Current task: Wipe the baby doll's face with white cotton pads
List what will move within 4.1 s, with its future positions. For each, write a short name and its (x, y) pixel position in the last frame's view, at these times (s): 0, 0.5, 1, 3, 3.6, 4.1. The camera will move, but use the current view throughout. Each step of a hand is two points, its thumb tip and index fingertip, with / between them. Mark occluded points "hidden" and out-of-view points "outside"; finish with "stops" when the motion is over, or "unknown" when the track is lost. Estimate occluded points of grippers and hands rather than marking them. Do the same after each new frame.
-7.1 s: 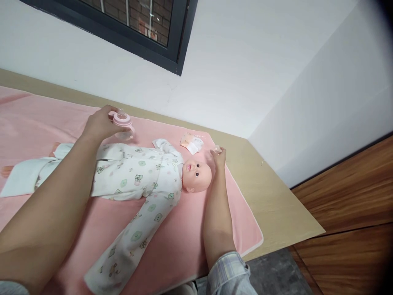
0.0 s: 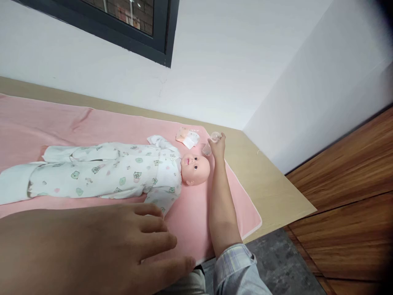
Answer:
clear plastic bottle cap: (215, 137) (216, 138) (221, 130) (205, 152) stops
right hand: (209, 139)/(221, 132) (211, 142)/(220, 135) (213, 131)/(224, 125) (205, 145)/(209, 143) (208, 145)/(211, 145) (218, 144)/(214, 143)

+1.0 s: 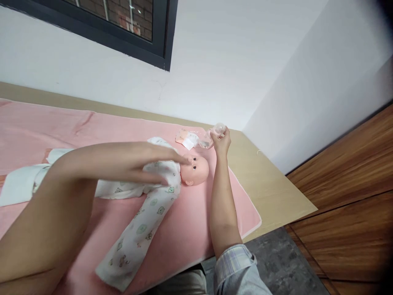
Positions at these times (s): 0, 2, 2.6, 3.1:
clear plastic bottle cap: (219, 130) (205, 152) stops
left hand: (173, 176)/(183, 158) (125, 137)/(117, 130) unknown
right hand: (212, 132)/(222, 126) (204, 146)/(208, 144) (207, 146)/(210, 146) (217, 145)/(213, 144)

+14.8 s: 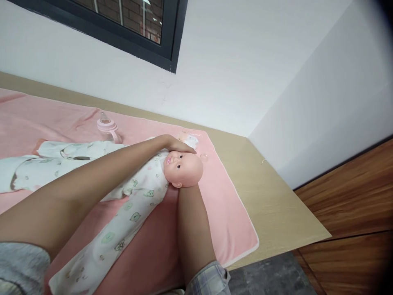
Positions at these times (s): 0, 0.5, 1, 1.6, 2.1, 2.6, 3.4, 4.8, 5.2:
baby doll in white printed pajamas: (132, 182) (134, 184) (138, 181) (124, 176) stops
white cotton pad: (191, 142) (191, 142) (191, 142) (191, 142) (187, 133) (180, 146) (166, 168) (170, 162) (172, 159)
left hand: (198, 155)/(190, 162) (198, 157)/(194, 164) (196, 157)/(192, 159) (172, 137)/(171, 137) (177, 139)/(171, 145) unknown

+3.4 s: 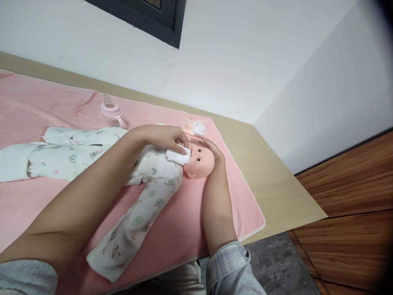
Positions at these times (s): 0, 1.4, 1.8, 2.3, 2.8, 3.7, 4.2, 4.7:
white cotton pad: (179, 155) (181, 149) (183, 147) (186, 153) (187, 150) (184, 145) (183, 147) (183, 148)
left hand: (186, 155)/(184, 156) (185, 146)/(186, 145) (188, 142)/(189, 143) (193, 151)/(193, 153) (193, 148)/(193, 148) (183, 143)/(188, 144) (182, 146)/(186, 149) (187, 154)/(188, 150)

